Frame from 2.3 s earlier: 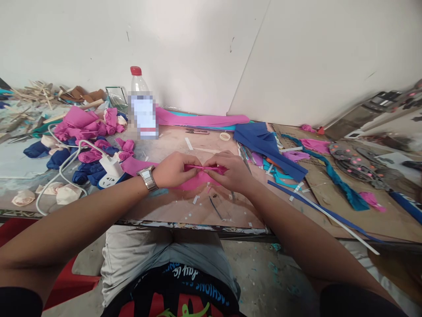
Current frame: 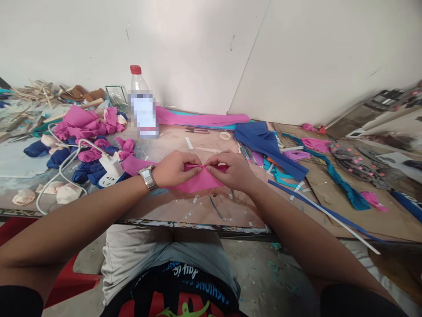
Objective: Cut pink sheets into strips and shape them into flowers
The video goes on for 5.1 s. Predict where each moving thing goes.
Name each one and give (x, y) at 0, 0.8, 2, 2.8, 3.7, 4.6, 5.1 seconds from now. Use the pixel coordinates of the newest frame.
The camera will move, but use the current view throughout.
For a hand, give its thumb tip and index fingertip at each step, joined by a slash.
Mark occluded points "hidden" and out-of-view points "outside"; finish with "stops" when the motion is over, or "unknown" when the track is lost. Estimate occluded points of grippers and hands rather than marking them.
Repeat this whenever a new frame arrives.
pink crepe paper strip: (200, 180) (201, 181) (199, 182) (198, 180) (196, 179) (193, 180) (191, 180)

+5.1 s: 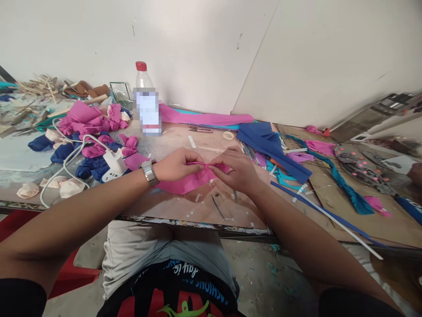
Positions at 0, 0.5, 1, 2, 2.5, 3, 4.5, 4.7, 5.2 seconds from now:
pink crepe paper strip: (194, 180) (194, 179) (195, 179) (201, 177) (205, 177) (204, 179) (196, 181) (194, 182) (193, 183)

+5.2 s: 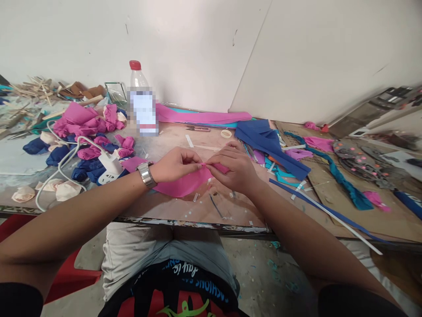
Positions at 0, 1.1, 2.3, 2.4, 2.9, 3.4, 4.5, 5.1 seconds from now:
left hand: (205, 167)/(203, 171) (201, 163)/(203, 164) (197, 168)/(200, 172) (196, 168)/(200, 172) (205, 168)/(201, 172) stops

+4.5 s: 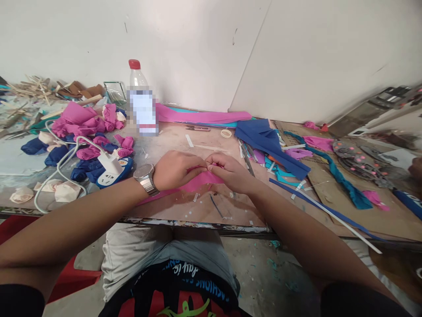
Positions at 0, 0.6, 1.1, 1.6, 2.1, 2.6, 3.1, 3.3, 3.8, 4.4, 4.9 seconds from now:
pink crepe paper strip: (196, 182) (194, 182) (191, 183) (189, 185) (186, 185) (194, 183) (200, 180) (197, 181) (189, 184) (195, 181) (202, 181)
left hand: (205, 170)/(206, 169) (205, 168)/(203, 172) (204, 168)/(201, 173) (204, 171)/(198, 176) (205, 167)/(198, 174) (202, 169)/(201, 171) (200, 171)/(200, 171) (201, 170)/(201, 172) (207, 165)/(200, 172) (201, 169)/(201, 171) (204, 172)/(205, 171)

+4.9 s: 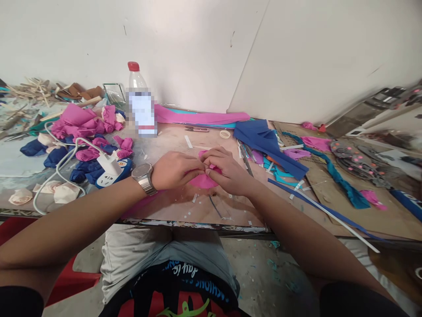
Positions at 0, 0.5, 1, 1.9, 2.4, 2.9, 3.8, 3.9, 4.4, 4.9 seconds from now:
pink crepe paper strip: (201, 181) (201, 180) (191, 186) (191, 187) (190, 185) (187, 187) (183, 188) (183, 187) (191, 184) (205, 179)
left hand: (203, 172)/(204, 172) (202, 171)/(201, 174) (201, 176)/(196, 179) (201, 175)/(198, 180) (199, 171)/(194, 178) (200, 173)/(193, 180) (199, 168)/(194, 178) (201, 169)/(193, 178) (199, 169)/(195, 175) (201, 169)/(195, 172)

